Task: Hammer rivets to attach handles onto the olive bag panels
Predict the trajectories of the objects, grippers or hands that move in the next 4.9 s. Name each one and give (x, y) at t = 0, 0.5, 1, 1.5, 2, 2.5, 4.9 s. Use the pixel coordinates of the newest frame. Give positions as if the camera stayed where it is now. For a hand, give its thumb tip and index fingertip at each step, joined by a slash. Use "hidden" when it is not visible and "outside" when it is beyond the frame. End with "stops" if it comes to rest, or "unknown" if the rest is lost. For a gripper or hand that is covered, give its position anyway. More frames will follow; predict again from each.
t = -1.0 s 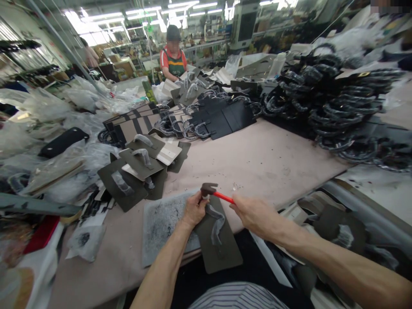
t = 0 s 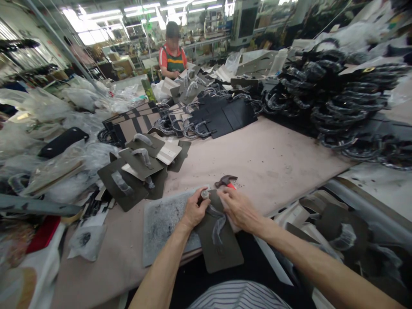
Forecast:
red and black claw hammer: (233, 187) (245, 204) (245, 204) (245, 204) (243, 200) (239, 184) (248, 203)
metal rivet punch: (204, 195) (185, 187) (189, 186) (198, 188) (201, 188) (208, 192) (174, 202)
olive bag panel with handle: (219, 232) (211, 230) (214, 224) (216, 225) (219, 225) (219, 225) (200, 73)
left hand: (209, 201)/(209, 190) (192, 185)/(189, 186) (198, 187)/(195, 186) (205, 190)/(203, 187) (207, 191)/(207, 189) (210, 195)/(213, 193) (180, 201)/(181, 200)
right hand: (229, 208)/(220, 197) (219, 221)/(217, 220) (204, 220)/(209, 219) (200, 228)/(207, 227) (243, 203)/(246, 202) (237, 194)/(240, 200) (197, 116)/(199, 123)

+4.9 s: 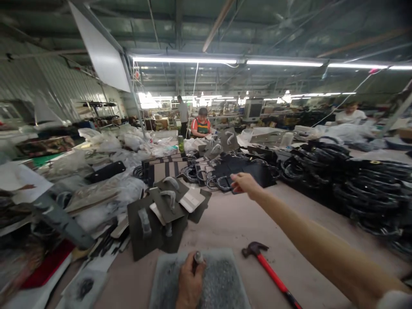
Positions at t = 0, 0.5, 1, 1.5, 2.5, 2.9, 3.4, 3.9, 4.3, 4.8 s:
red and black claw hammer: (276, 277) (276, 277) (276, 277) (276, 277) (276, 277) (276, 277) (282, 279) (279, 279) (283, 245) (317, 228)
metal rivet punch: (198, 257) (199, 254) (199, 251) (200, 248) (207, 248) (225, 245) (227, 248) (228, 252) (230, 255) (229, 257)
olive bag panel with handle: (229, 140) (217, 148) stops
olive bag panel with handle: (192, 199) (191, 199) (211, 215) (238, 280) (239, 304) (242, 308) outside stops
right hand: (231, 174)/(231, 179) (198, 193)/(199, 196) (222, 214)/(222, 217) outside outside outside (281, 283)/(284, 278) (279, 287)/(281, 289) (279, 258)/(282, 271) (288, 245)/(285, 252)

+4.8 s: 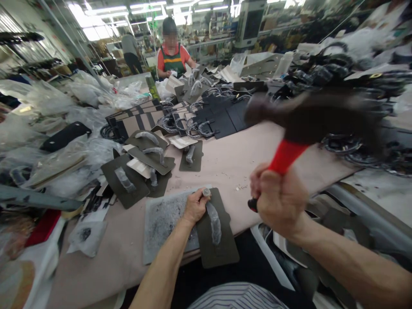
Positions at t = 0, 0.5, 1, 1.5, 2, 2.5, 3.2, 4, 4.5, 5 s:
red and black claw hammer: (286, 154) (241, 189) (253, 198) (253, 198) (253, 198) (248, 197) (240, 166) (235, 187) (246, 197) (246, 197)
metal rivet punch: (206, 193) (207, 193) (197, 184) (193, 186) (198, 188) (203, 188) (206, 190) (205, 192) (185, 185) (176, 194)
olive bag panel with handle: (217, 227) (217, 227) (216, 227) (218, 225) (219, 224) (219, 224) (219, 224) (219, 224) (210, 137) (204, 74)
left hand: (208, 197)/(211, 195) (209, 197)/(211, 194) (205, 187)/(202, 187) (201, 187)/(198, 184) (204, 190)/(203, 188) (207, 192)/(208, 190) (208, 194)/(211, 193) (208, 196)/(210, 193) (194, 185)/(194, 186) (183, 194)/(182, 193)
right hand: (252, 177)/(249, 183) (240, 193)/(241, 192) (211, 228)/(210, 228) (209, 208)/(212, 203) (224, 202)/(226, 194) (247, 201)/(246, 200) (244, 178)/(247, 184) (234, 193)/(235, 187) unknown

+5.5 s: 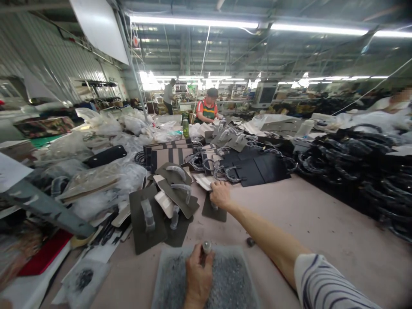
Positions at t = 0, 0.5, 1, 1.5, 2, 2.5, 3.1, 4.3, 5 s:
red and black claw hammer: (250, 243) (250, 243) (250, 243) (250, 243) (250, 243) (296, 280) (292, 275) (300, 286) (300, 286)
metal rivet punch: (207, 247) (204, 248) (210, 244) (230, 245) (233, 245) (236, 246) (239, 252) (237, 251) (229, 248)
olive bag panel with handle: (205, 182) (214, 188) (250, 301) outside outside outside outside outside outside
left hand: (212, 251)/(210, 247) (211, 251)/(209, 247) (219, 247)/(212, 238) (239, 250)/(235, 245) (241, 251)/(238, 247) (242, 253)/(242, 249) (241, 258)/(245, 259) (242, 257)/(241, 254) (240, 255)/(235, 249)
right hand: (213, 194)/(211, 189) (235, 190)/(236, 197) outside outside outside (301, 297)/(304, 296) (297, 282)/(305, 294) outside (239, 283)/(243, 274)

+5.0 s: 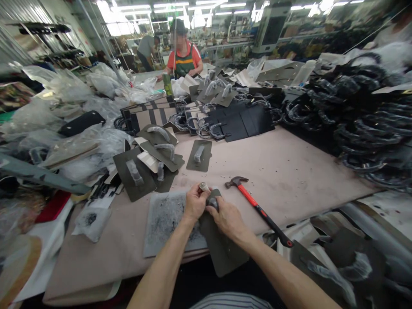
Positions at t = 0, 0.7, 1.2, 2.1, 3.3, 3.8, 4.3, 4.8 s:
red and black claw hammer: (255, 204) (255, 204) (255, 204) (251, 198) (234, 204) (242, 197) (256, 207) (256, 207)
metal rivet punch: (203, 187) (203, 191) (205, 192) (208, 193) (209, 196) (209, 197) (193, 185) (182, 191)
left hand: (211, 190)/(208, 187) (211, 195)/(209, 192) (211, 195)/(211, 193) (211, 198)/(213, 196) (211, 201)/(214, 201) (210, 200)/(214, 198) (200, 187)/(200, 188) (188, 194)/(187, 193)
right hand: (209, 208)/(214, 203) (213, 212)/(215, 218) (212, 212)/(211, 214) (244, 200)/(249, 195) (238, 202)/(245, 209) (244, 203)/(247, 210) (225, 215)/(229, 220) (230, 216)/(235, 222)

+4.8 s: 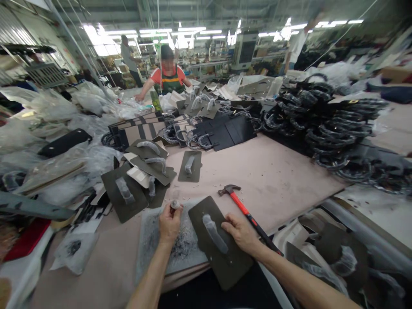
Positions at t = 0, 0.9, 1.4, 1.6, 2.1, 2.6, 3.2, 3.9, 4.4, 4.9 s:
red and black claw hammer: (245, 213) (245, 213) (245, 213) (245, 213) (245, 213) (244, 211) (242, 211) (246, 178) (236, 204) (245, 212)
metal rivet punch: (174, 205) (174, 205) (173, 205) (175, 205) (190, 195) (194, 197) (202, 199) (201, 199) (201, 199) (187, 192)
olive bag panel with handle: (190, 166) (188, 168) (204, 181) (205, 215) (211, 232) stops
right hand: (223, 226)/(229, 232) (188, 177)/(180, 167) (194, 170)/(194, 173) (210, 200)/(206, 205) (210, 234)/(207, 229) (246, 214)/(247, 209) (236, 208)/(237, 214) (241, 187)/(245, 194) (236, 209)/(236, 204) (211, 235)/(206, 231)

